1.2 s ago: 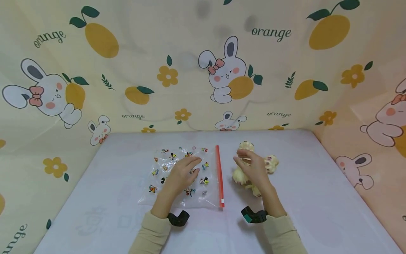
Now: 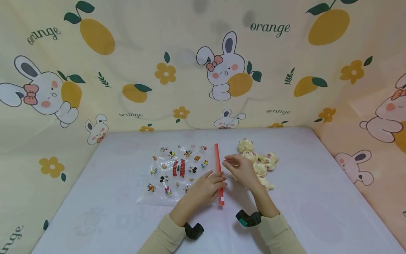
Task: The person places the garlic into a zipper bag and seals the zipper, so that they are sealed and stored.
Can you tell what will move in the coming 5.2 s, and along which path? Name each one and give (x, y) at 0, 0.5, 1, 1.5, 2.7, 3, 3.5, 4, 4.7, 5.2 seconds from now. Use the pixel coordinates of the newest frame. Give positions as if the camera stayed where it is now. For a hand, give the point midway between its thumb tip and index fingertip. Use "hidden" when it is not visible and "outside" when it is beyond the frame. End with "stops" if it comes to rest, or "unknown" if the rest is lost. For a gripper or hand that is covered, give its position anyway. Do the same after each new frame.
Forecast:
clear cartoon-print zipper bag with red zipper: (185, 175) (184, 175) (181, 172) (179, 170) (180, 170) (180, 170) (180, 171) (180, 170) (179, 168) (180, 167)
left hand: (226, 187) (225, 189) (222, 184) (220, 181) (220, 177) (221, 175) (219, 171) (209, 167) (206, 166) (202, 159)
right hand: (227, 161) (225, 162) (224, 164) (223, 166) (221, 170) (221, 170) (221, 171) (221, 170) (222, 171) (225, 168)

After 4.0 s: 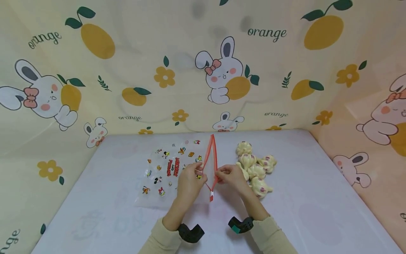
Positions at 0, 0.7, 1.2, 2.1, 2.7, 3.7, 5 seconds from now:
garlic bulb: (244, 174) (244, 174) (244, 174) (244, 174) (244, 174) (233, 172) (229, 161)
left hand: (208, 169) (204, 168) (200, 162) stops
right hand: (219, 173) (220, 174) (223, 170) (235, 163) (243, 167) (237, 171) (236, 163)

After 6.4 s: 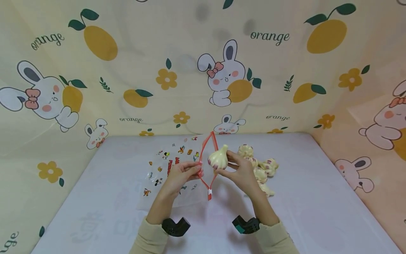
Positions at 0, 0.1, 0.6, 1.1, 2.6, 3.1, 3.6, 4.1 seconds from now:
garlic bulb: (218, 159) (217, 160) (208, 163) hidden hidden hidden hidden hidden
garlic bulb: (264, 190) (264, 190) (264, 190) (264, 190) (260, 191) (259, 191) (257, 194) (254, 183)
right hand: (223, 161) (222, 161) (221, 162) (230, 165) (265, 186) (264, 192) (260, 192) (258, 183)

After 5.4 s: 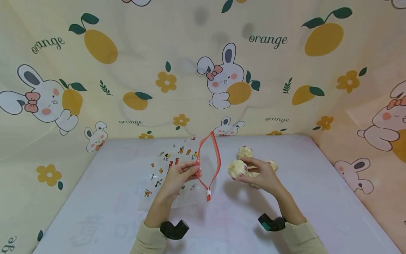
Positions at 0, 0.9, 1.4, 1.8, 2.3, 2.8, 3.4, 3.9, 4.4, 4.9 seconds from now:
garlic bulb: (238, 170) (227, 162) (222, 160) (219, 159) (213, 159) (213, 160) (207, 162) hidden hidden hidden
right hand: (242, 169) (233, 162) (229, 159) (226, 159) (220, 159) (220, 159) (220, 159) (226, 161) (238, 164) (252, 167)

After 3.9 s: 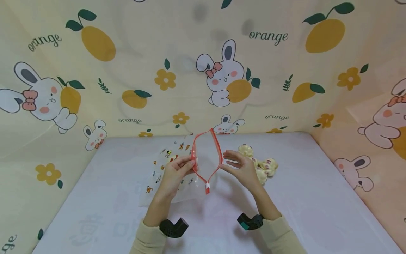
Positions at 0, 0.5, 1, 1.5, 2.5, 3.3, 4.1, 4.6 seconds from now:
garlic bulb: (261, 176) (261, 176) (261, 176) (261, 176) (255, 177) (256, 178) (251, 172) (246, 167)
right hand: (226, 159) (238, 162) (252, 165) (259, 167) (259, 175) (260, 177) (256, 171) (252, 166)

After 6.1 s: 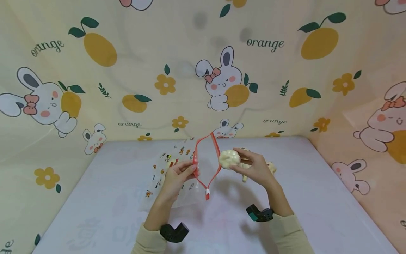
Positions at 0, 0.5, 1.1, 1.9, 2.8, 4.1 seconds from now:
garlic bulb: (229, 159) (224, 159) (220, 158) (216, 159) (214, 162) hidden
right hand: (236, 158) (230, 157) (226, 157) (223, 158) (220, 160) (234, 163)

